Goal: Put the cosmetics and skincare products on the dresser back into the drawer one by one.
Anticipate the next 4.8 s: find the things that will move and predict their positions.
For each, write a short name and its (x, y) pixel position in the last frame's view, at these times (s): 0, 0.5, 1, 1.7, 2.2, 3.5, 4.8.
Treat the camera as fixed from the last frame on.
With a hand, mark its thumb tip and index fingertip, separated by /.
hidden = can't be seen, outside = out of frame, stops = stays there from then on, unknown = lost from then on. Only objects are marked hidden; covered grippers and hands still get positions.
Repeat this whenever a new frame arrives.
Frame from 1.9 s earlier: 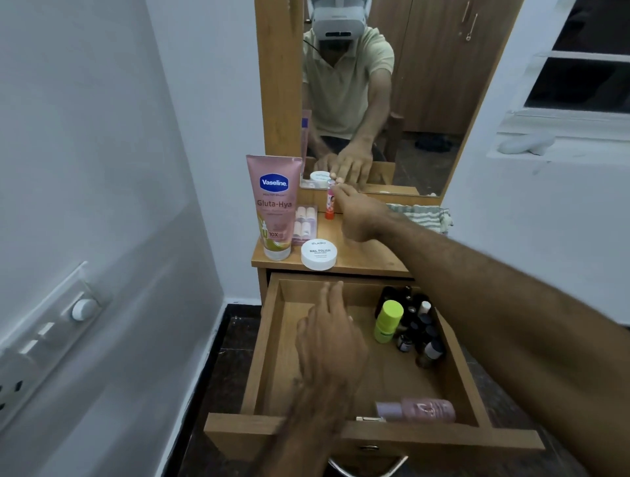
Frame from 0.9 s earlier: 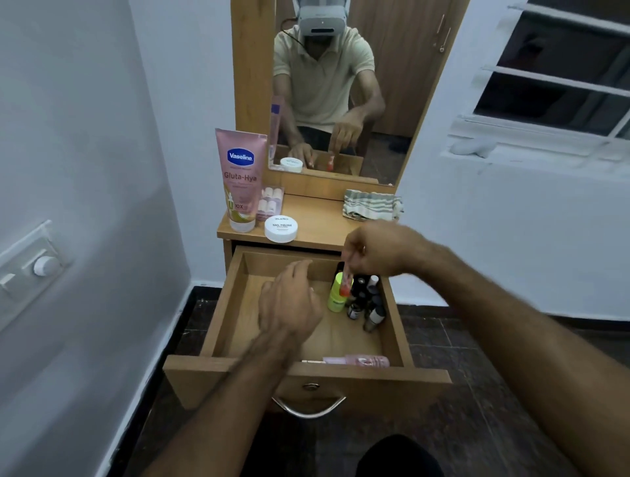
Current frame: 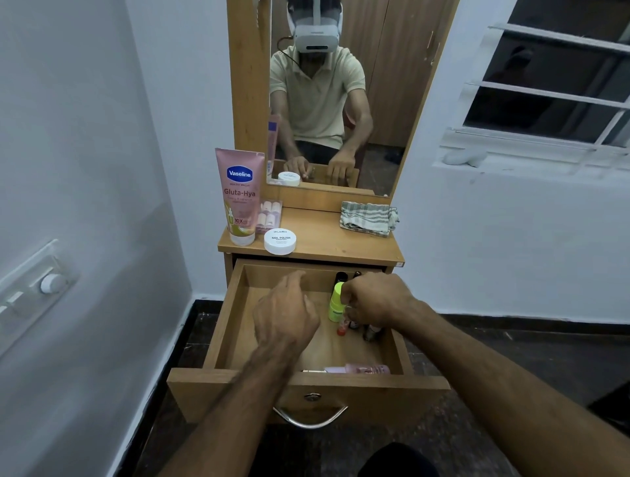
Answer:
small pink and red lip balm tube: (344, 324) (344, 319) (344, 319) hidden hidden (358, 346) (348, 317)
round white nail polish remover jar: (280, 241) (280, 241) (308, 266) (334, 336) (326, 340) (334, 345) (334, 345)
left hand: (306, 290)/(299, 263) (302, 305)/(293, 294) (290, 273)/(280, 264) (300, 278)/(300, 276) (300, 277)/(298, 271) (299, 279)/(296, 272) (318, 333)/(326, 328)
right hand: (346, 311)/(342, 297) (301, 263)/(285, 228) (303, 282)/(305, 255) (341, 351)/(322, 311) (325, 352)/(316, 313) (359, 325)/(357, 319) (353, 311)/(348, 299)

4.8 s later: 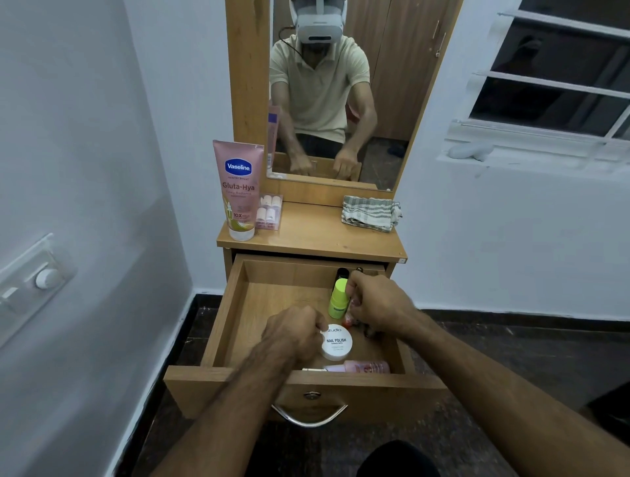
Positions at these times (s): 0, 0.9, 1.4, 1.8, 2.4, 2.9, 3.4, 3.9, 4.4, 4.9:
round white nail polish remover jar: (336, 342) (336, 342) (336, 342) (336, 342) (336, 342) (336, 344) (335, 345) (313, 308) (311, 317) (316, 319)
pink Vaseline lotion tube: (239, 190) (239, 190) (241, 189) (261, 215) (279, 324) (288, 342) (289, 347) stops
left hand: (318, 331)/(326, 325) (267, 246)/(259, 243) (257, 184)/(230, 162) (263, 204)/(244, 193) (263, 347)/(269, 298) (269, 356)/(282, 322) (268, 359)/(282, 329) (270, 356)/(282, 330) (268, 356)/(283, 328) (270, 356)/(281, 313)
right hand: (354, 308)/(349, 296) (309, 284)/(317, 263) (296, 270)/(300, 242) (286, 268)/(303, 228) (308, 350)/(298, 310) (315, 357)/(299, 309) (347, 355)/(313, 323) (325, 311)/(299, 289) (326, 318)/(306, 301) (328, 307)/(307, 283)

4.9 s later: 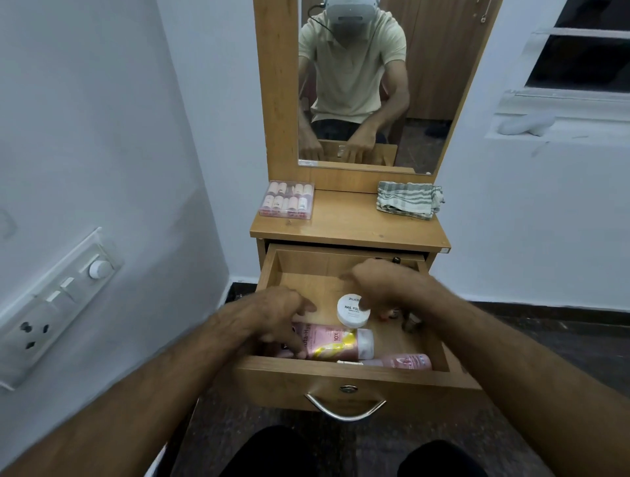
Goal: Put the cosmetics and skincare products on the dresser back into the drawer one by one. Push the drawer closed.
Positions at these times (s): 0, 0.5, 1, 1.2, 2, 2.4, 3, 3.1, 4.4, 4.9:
clear box of pink press-on nails: (287, 200) (287, 200) (271, 194) (273, 211) (304, 288) (299, 291) (301, 295) (301, 296) (303, 287) (303, 287)
wooden drawer with metal handle: (348, 348) (348, 348) (348, 348) (348, 348) (348, 348) (348, 348) (348, 348) (348, 348) (348, 339) (348, 289)
left hand: (305, 349)/(315, 305) (262, 208)/(253, 200) (263, 208)/(265, 208) (264, 236)/(262, 227) (293, 306)/(300, 280) (294, 319)/(291, 290) (288, 319)/(290, 295) (286, 317)/(289, 296) (334, 342)/(336, 330) (334, 318)/(332, 285)
right hand: (364, 300)/(341, 275) (305, 226)/(314, 199) (301, 204)/(305, 211) (309, 219)/(314, 220) (327, 300)/(325, 288) (311, 305)/(318, 287) (318, 297)/(322, 289) (326, 295)/(325, 289) (364, 350)/(365, 343) (375, 325)/(386, 289)

